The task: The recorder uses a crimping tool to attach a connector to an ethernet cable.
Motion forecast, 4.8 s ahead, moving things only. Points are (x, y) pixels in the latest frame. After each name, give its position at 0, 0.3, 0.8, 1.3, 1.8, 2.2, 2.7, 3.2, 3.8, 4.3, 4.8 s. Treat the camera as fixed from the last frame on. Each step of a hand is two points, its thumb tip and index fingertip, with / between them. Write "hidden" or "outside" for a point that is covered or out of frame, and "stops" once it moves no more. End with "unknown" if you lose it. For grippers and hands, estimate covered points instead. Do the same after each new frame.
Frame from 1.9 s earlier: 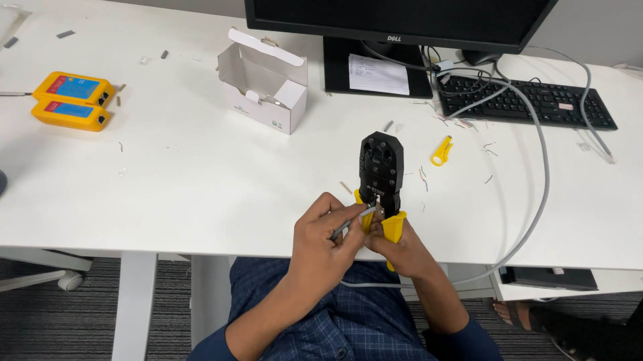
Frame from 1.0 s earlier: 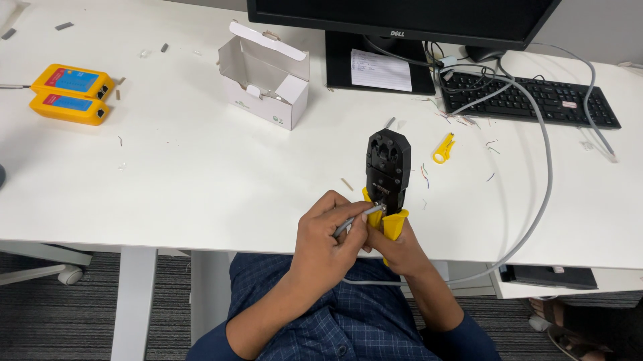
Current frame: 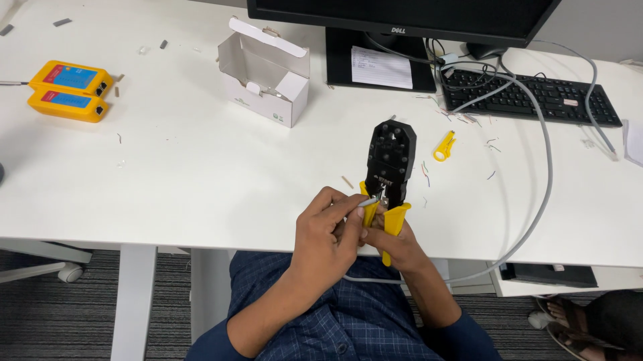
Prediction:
black and yellow crimping tool: (387, 185) (388, 184) (386, 188) (380, 186) (385, 190) (384, 189) (387, 190) (388, 190) (392, 186) (402, 179) (394, 183)
left hand: (360, 210)/(369, 198) (359, 210)/(369, 199) (361, 213)/(368, 199) (360, 216)/(365, 199) (362, 218)/(369, 198) (358, 219)/(367, 201) (361, 221)/(369, 201) (365, 222)/(372, 204) (372, 223)/(374, 211) (340, 188)/(343, 185) (348, 193)/(358, 192)
right hand: (363, 233)/(354, 210) (367, 235)/(353, 204) (360, 232)/(354, 218) (363, 218)/(362, 222) (362, 213)/(358, 210) (359, 218)/(354, 204) (360, 217)/(361, 222) (365, 217)/(364, 215) (366, 214)/(362, 203) (366, 198)/(369, 203) (370, 221)/(357, 202)

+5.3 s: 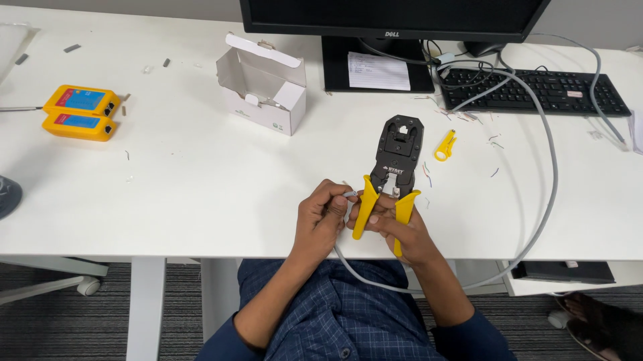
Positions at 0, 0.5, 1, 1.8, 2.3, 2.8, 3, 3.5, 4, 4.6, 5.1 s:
black and yellow crimping tool: (393, 178) (418, 161) (364, 128) (355, 131) (353, 131) (355, 133) (359, 137) stops
grey ethernet cable: (555, 186) (558, 186) (571, 183) (576, 194) (576, 195) (575, 197) (575, 198) (583, 206) (580, 207) (584, 206) (589, 203)
small yellow wire stripper: (445, 146) (445, 146) (445, 146) (445, 146) (445, 146) (445, 146) (445, 146) (445, 146) (447, 150) (440, 185) (392, 188)
left hand: (346, 195)/(357, 196) (345, 188)/(354, 196) (346, 194)/(350, 210) (348, 195)/(352, 211) (348, 195)/(352, 210) (348, 195)/(353, 211) (349, 195)/(353, 211) (353, 199)/(357, 212) (354, 202)/(358, 214) (355, 201)/(360, 212) (355, 198)/(360, 206)
right hand: (372, 219)/(355, 198) (389, 204)/(395, 158) (354, 158)/(392, 126) (342, 155)/(379, 128) (343, 155)/(378, 127) (344, 155)/(379, 130) (373, 148)/(403, 126) (437, 181)/(446, 175) (434, 183)/(450, 162) (437, 198)/(456, 194) (394, 201)/(394, 190)

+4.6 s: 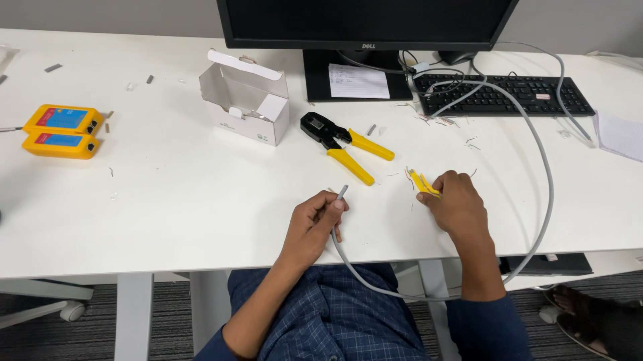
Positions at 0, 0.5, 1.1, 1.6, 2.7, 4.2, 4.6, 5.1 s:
grey ethernet cable: (551, 195) (555, 192) (564, 197) (564, 198) (564, 198) (554, 195) stops
small yellow wire stripper: (423, 185) (377, 188) (350, 198) (348, 198) (364, 186) (364, 190) (372, 192) (364, 196)
left hand: (340, 202)/(346, 212) (340, 199)/(345, 207) (344, 203)/(348, 201) (342, 203)/(347, 201) (332, 195)/(343, 191) (341, 202)/(344, 204) (337, 197)/(342, 201) (341, 200)/(338, 209)
right hand: (420, 196)/(438, 192) (378, 201)/(378, 190) (367, 206)/(356, 198) (362, 207)/(344, 219) (381, 192)/(377, 208) (386, 194)/(388, 219) (389, 191)/(399, 222) (386, 191)/(395, 218)

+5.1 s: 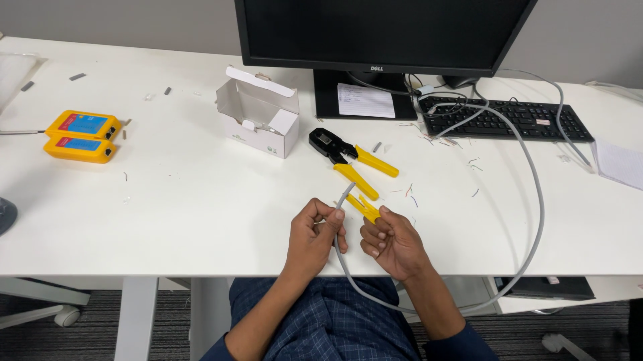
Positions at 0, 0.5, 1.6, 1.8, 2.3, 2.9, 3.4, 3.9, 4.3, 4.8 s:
grey ethernet cable: (542, 212) (538, 211) (530, 208) (535, 205) (528, 204) (534, 210) (534, 211) (531, 208) (529, 208) (527, 205)
small yellow wire stripper: (365, 209) (359, 208) (354, 208) (358, 208) (353, 208) (361, 205) (358, 197) (350, 199) (353, 211) (354, 224)
left hand: (342, 212)/(339, 221) (345, 215)/(342, 223) (344, 216)/(344, 217) (344, 214)/(346, 216) (341, 212)/(342, 220) (346, 215)/(346, 210) (345, 213)/(344, 204) (332, 205)/(344, 209) (332, 206)/(342, 225) (339, 213)/(349, 230)
right hand: (385, 205)/(394, 231) (379, 214)/(375, 238) (375, 215)/(372, 241) (375, 215)/(373, 242) (371, 215)/(369, 241) (385, 204)/(381, 230) (380, 208)/(368, 227) (370, 215)/(359, 226) (364, 235)/(356, 236) (353, 255)/(353, 244)

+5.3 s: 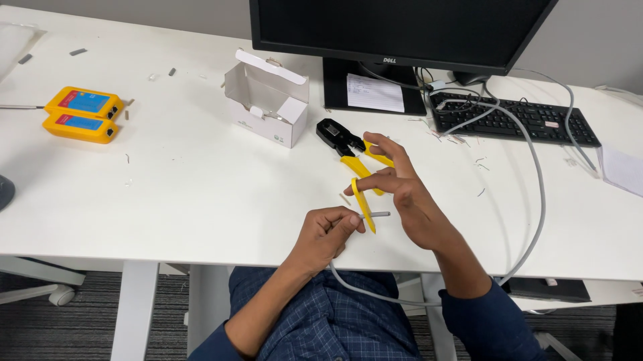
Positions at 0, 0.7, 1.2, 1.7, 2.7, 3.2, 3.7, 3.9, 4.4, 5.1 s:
small yellow wire stripper: (364, 206) (366, 203) (366, 214) (362, 223) (365, 199) (366, 207) (365, 218) (367, 223) (353, 210) (362, 199)
right hand: (408, 190)/(352, 190) (404, 216)/(375, 203) (409, 236)/(371, 232) (422, 241)/(362, 235) (408, 180)/(357, 190) (403, 214)/(370, 213) (418, 234)/(367, 243) (388, 249)/(366, 245) (367, 219)/(346, 211) (377, 176)/(353, 188)

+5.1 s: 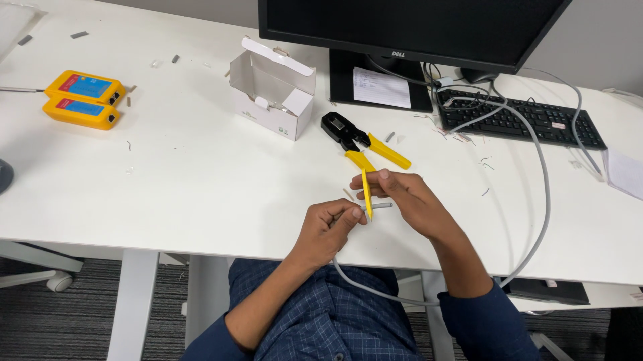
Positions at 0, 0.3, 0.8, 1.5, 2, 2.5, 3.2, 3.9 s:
small yellow wire stripper: (367, 195) (368, 199) (369, 206) (373, 198) (369, 213) (369, 195) (373, 203) (367, 223)
right hand: (383, 171)/(357, 183) (383, 194)/(364, 200) (369, 225)/(363, 217) (406, 175)/(365, 181) (405, 217)/(370, 236) (390, 175)/(358, 177) (396, 192)/(360, 183) (401, 243)/(354, 232)

